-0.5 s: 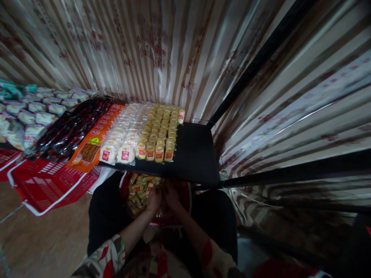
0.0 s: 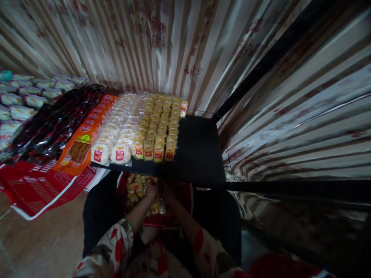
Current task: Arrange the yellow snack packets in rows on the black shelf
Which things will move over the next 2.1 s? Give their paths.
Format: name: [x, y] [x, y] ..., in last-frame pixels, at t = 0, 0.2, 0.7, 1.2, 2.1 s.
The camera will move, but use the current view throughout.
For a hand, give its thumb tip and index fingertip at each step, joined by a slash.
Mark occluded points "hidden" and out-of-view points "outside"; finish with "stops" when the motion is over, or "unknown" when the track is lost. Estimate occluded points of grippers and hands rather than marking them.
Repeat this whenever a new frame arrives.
yellow snack packet: hidden hidden [161, 195] [181, 190] [206, 154]
right hand: [162, 189]/[157, 179] [162, 191]/[157, 182] [166, 197]/[162, 188] [181, 185]/[181, 173] [198, 151]/[196, 144]

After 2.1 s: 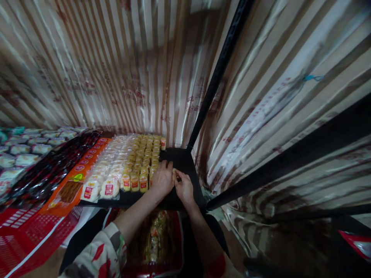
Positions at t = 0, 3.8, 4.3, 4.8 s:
yellow snack packet: [176, 176] [163, 147] stops
yellow snack packet: hidden [142, 224] [158, 215] [172, 182]
left hand: [173, 175]/[175, 167] [140, 218]/[140, 221] [153, 215]/[155, 214] [171, 193]/[169, 195]
right hand: [174, 177]/[173, 170] [144, 224]/[139, 215] [162, 217]/[166, 209] [174, 181]/[179, 176]

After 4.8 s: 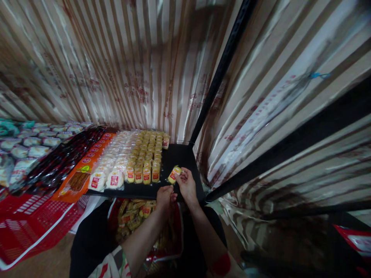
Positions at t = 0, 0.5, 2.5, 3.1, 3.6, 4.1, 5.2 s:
yellow snack packet: [174, 175] [172, 154] [166, 147] stops
yellow snack packet: hidden hidden hidden hidden hidden [147, 215] [173, 186]
left hand: [173, 185]/[171, 187] [171, 163]/[171, 159] [170, 196]/[173, 190] [136, 209]/[138, 204] unknown
right hand: [176, 174]/[181, 169] [173, 154]/[174, 150] [171, 192]/[165, 185] [144, 209]/[139, 203] [142, 203]/[140, 206] [151, 214]/[148, 213] [171, 188]/[171, 175]

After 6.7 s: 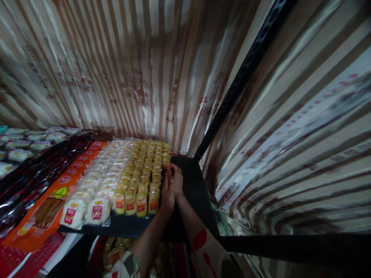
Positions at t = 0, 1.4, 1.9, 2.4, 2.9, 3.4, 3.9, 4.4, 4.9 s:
yellow snack packet: hidden hidden hidden [130, 260] [139, 260] [170, 232] [173, 209] [173, 177] [166, 168]
left hand: [171, 180]/[169, 171] [124, 261]/[131, 244] unknown
right hand: [169, 168]/[168, 166] [135, 259]/[130, 252] unknown

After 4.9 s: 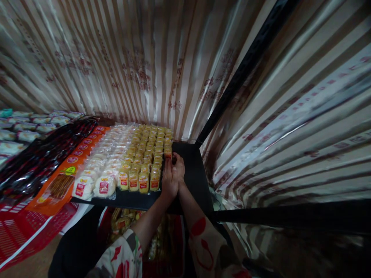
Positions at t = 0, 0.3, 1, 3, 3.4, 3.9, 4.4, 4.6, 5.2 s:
yellow snack packet: hidden hidden hidden [136, 234] [149, 230] [172, 183] [168, 161] [170, 161] [166, 160]
left hand: [174, 168]/[171, 159] [173, 167]/[170, 158] [176, 173]/[173, 163] [133, 242]/[134, 232] [142, 244]/[145, 231] [170, 198]/[169, 184] [170, 176]/[170, 167] [170, 175]/[171, 166] [170, 175]/[169, 165]
right hand: [170, 160]/[171, 154] [168, 160]/[169, 155] [168, 170]/[167, 162] [139, 237]/[138, 230] [154, 237]/[155, 220] [174, 186]/[175, 176] [171, 166]/[172, 158] [172, 165]/[173, 157] [169, 164]/[171, 155]

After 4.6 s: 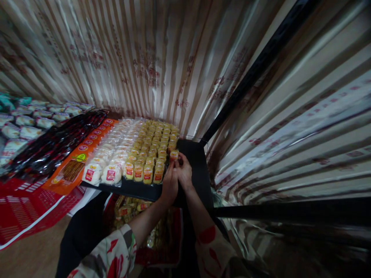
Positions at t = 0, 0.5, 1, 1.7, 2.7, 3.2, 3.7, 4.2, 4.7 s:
yellow snack packet: hidden hidden hidden hidden hidden hidden [152, 212] [153, 216] [173, 221]
left hand: [174, 170]/[175, 162] [173, 169]/[173, 160] [172, 168]/[173, 160] [172, 181]/[170, 171] [155, 213]/[158, 212] [164, 204]/[165, 202] [153, 224]/[154, 222] [151, 221]/[151, 210] [170, 220]/[175, 209]
right hand: [176, 160]/[177, 153] [173, 159]/[175, 151] [172, 160]/[173, 150] [172, 166]/[175, 154] [161, 219]/[160, 208] [166, 211]/[164, 205] [157, 222]/[157, 210] [155, 226]/[152, 218] [167, 231]/[168, 215]

